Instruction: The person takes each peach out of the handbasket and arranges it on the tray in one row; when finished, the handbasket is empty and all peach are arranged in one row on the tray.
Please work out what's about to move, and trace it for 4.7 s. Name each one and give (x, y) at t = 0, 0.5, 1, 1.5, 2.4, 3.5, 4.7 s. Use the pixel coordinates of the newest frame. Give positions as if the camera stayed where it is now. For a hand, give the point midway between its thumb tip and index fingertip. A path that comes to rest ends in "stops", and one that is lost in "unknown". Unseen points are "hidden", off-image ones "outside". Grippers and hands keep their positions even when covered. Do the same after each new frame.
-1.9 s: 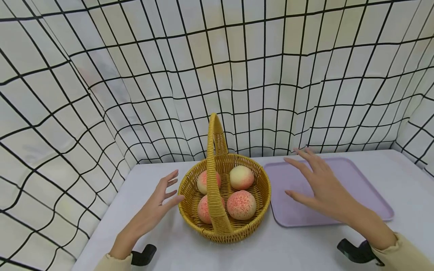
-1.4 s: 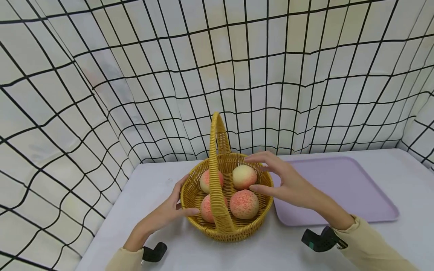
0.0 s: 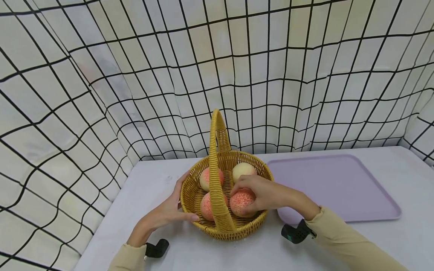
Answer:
speckled pink and cream peach: (243, 202) (243, 204) (265, 173) (299, 178) (286, 182) (285, 177) (285, 177)
right hand: (227, 204) (228, 205) (249, 178) (281, 179) (271, 181) (270, 170) (226, 176)

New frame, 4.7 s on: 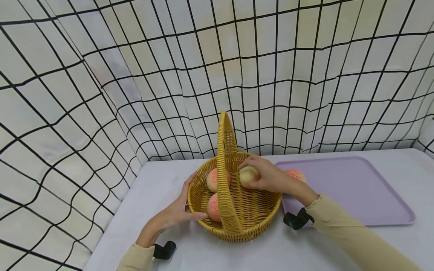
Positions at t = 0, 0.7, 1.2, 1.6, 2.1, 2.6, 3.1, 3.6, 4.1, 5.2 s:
rosy peach with a cream side: (250, 177) (247, 182) (244, 183) (243, 189) (251, 197) (249, 197) (248, 192) (245, 193) (246, 191) (331, 175)
right hand: (233, 177) (234, 183) (232, 185) (230, 192) (237, 195) (232, 200) (233, 196) (231, 196) (231, 190) (315, 173)

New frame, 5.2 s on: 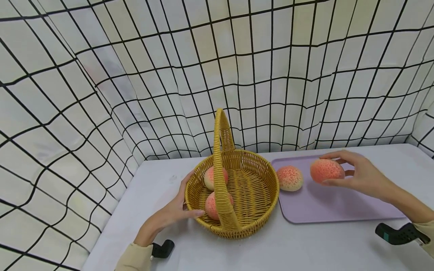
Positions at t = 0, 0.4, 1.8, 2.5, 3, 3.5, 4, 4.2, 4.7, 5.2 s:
rosy peach with a cream side: (327, 172) (319, 180) stops
right hand: (311, 170) (304, 177) (305, 174) (306, 170) (254, 174) (210, 195) (204, 204) (205, 205) (206, 207) (208, 212)

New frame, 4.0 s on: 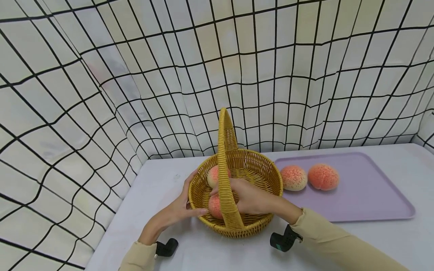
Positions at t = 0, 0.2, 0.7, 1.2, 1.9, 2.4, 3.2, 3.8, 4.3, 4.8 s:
large pink and yellow peach: (221, 205) (221, 205) (223, 208) (226, 210) (247, 187) (311, 164) (360, 172) (353, 176) stops
right hand: (207, 203) (209, 204) (210, 206) (211, 211) (231, 187) (295, 161) (344, 168) (335, 170) stops

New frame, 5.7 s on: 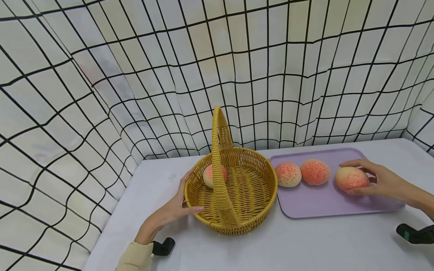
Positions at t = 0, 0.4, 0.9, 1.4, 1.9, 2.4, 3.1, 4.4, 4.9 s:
large pink and yellow peach: (352, 180) (349, 174) (344, 170) stops
right hand: (336, 176) (332, 172) (326, 170) (330, 172) (329, 171) (326, 163) (253, 155) (202, 177) (203, 181)

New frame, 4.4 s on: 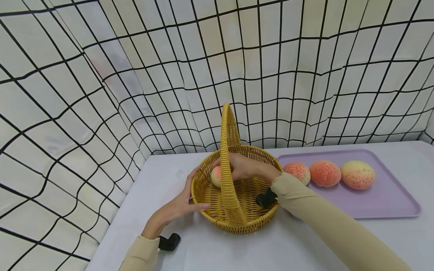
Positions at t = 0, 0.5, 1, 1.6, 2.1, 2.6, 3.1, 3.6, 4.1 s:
cream peach with a red blush: (222, 175) (224, 178) (253, 168) (362, 165) (401, 165) (392, 170) (388, 169) stops
right hand: (208, 175) (209, 178) (237, 169) (344, 163) (379, 160) (372, 168) (370, 166) stops

